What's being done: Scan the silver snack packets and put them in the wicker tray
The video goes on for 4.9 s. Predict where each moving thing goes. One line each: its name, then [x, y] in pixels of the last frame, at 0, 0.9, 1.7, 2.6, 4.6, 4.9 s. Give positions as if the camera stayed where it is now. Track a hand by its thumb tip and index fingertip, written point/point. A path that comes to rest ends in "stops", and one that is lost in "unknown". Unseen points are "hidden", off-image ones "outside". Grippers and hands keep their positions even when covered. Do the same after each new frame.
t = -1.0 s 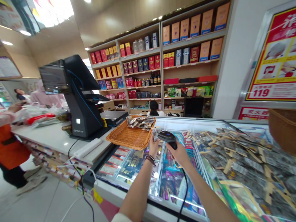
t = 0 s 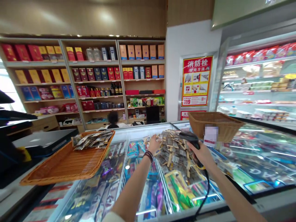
black handheld barcode scanner: [190, 137] [126, 143] [125, 147] [133, 149] [181, 138] [152, 135]
silver snack packet: hidden hidden [89, 147] [118, 146] hidden hidden
left hand: [161, 140]/[157, 134] [100, 150]/[97, 147] [93, 153]/[92, 151] [121, 151]/[116, 153] [148, 142]/[148, 135] [115, 144]/[117, 138]
right hand: [187, 142]/[191, 149] [122, 148]/[128, 153] [122, 153]/[126, 157] [130, 156]/[135, 161] [179, 142]/[181, 146] [150, 140]/[153, 143]

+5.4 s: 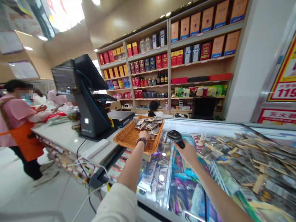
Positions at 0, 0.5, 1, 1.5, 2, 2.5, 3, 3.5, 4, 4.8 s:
black handheld barcode scanner: [176, 137] [172, 140] [185, 137] [183, 142] [183, 142] [249, 141] outside [236, 138] [179, 134] [176, 139]
silver snack packet: hidden [148, 132] [168, 130] [169, 137] [169, 137] [196, 130] hidden hidden hidden hidden
left hand: [153, 132]/[149, 132] [150, 135]/[147, 134] [172, 138]/[170, 136] [175, 144]/[172, 143] [174, 145]/[172, 143] [197, 135]/[191, 134] [235, 141]/[236, 133] [168, 129]/[170, 125] [151, 133]/[150, 133] unknown
right hand: [174, 142]/[177, 144] [172, 146]/[174, 148] [182, 143]/[185, 148] [182, 147]/[185, 154] [181, 147]/[185, 154] [243, 145]/[248, 154] outside [230, 143]/[234, 153] [176, 138]/[179, 144] [174, 143]/[177, 149]

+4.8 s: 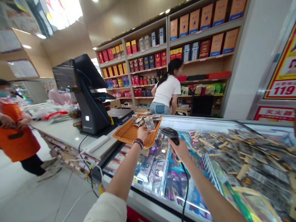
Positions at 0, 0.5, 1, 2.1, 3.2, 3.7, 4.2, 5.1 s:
black handheld barcode scanner: [171, 134] [173, 133] [171, 133] [281, 139] [196, 128] [178, 130] [179, 130] [178, 133]
silver snack packet: hidden [157, 123] [158, 124] [222, 124] hidden hidden hidden hidden
silver snack packet: hidden hidden hidden hidden hidden hidden [146, 124] [162, 128]
right hand: [169, 138]/[172, 144] [170, 138]/[174, 144] [167, 137]/[171, 145] [269, 142]/[281, 155] [191, 131]/[194, 138] [174, 132]/[177, 139] [175, 133]/[178, 139] [173, 137]/[176, 145]

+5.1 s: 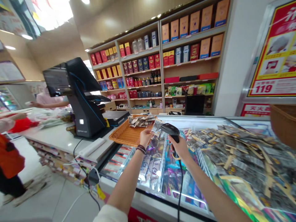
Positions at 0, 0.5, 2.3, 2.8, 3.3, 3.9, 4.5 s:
black handheld barcode scanner: [171, 131] [171, 131] [191, 124] [172, 122] [171, 124] [175, 128] [174, 135]
silver snack packet: hidden hidden hidden hidden hidden [138, 130] [156, 125]
left hand: [156, 133]/[152, 131] [156, 133]/[153, 132] [155, 129]/[156, 125] [146, 130]/[140, 123] unknown
right hand: [167, 135]/[170, 142] [166, 135]/[170, 143] [188, 128]/[192, 134] [168, 125]/[171, 131] [167, 127]/[171, 132] [172, 132]/[176, 138] [171, 140]/[176, 147]

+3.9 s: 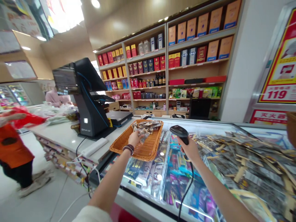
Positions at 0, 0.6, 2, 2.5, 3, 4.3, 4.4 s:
black handheld barcode scanner: [180, 133] [179, 141] [286, 151] [255, 143] [185, 126] [184, 137] [186, 138]
silver snack packet: [141, 132] [160, 129] [223, 137] hidden hidden hidden hidden
silver snack packet: hidden hidden hidden hidden hidden [150, 128] [157, 126]
left hand: [142, 136]/[140, 134] [161, 133]/[156, 132] [225, 138]/[223, 134] [190, 137]/[195, 135] [150, 129]/[146, 124] [153, 133]/[148, 124] [158, 134]/[154, 121]
right hand: [177, 137]/[181, 143] [176, 146]/[180, 153] [276, 156]/[288, 169] [247, 147]/[255, 157] [182, 130]/[185, 136] [180, 140]/[183, 146] [182, 142]/[186, 148]

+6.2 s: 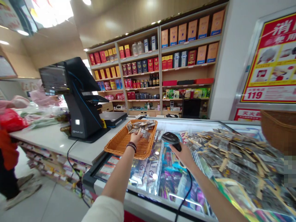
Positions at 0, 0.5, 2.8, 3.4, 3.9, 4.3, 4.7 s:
black handheld barcode scanner: [172, 139] [178, 136] [191, 129] [174, 128] [172, 133] [170, 137] [167, 136]
silver snack packet: [144, 133] [155, 129] hidden hidden hidden hidden hidden
silver snack packet: hidden hidden hidden hidden [142, 128] [144, 135] [150, 125]
left hand: [145, 131]/[143, 130] [153, 129]/[153, 129] [152, 131]/[149, 124] [146, 131]/[147, 126] [148, 137]/[146, 135] [146, 139]/[141, 137] [153, 131]/[149, 128]
right hand: [170, 144]/[174, 150] [175, 140]/[179, 147] [189, 134]/[191, 139] [171, 131]/[175, 136] [169, 137]/[172, 142] [168, 143]/[171, 146] [165, 142]/[168, 146]

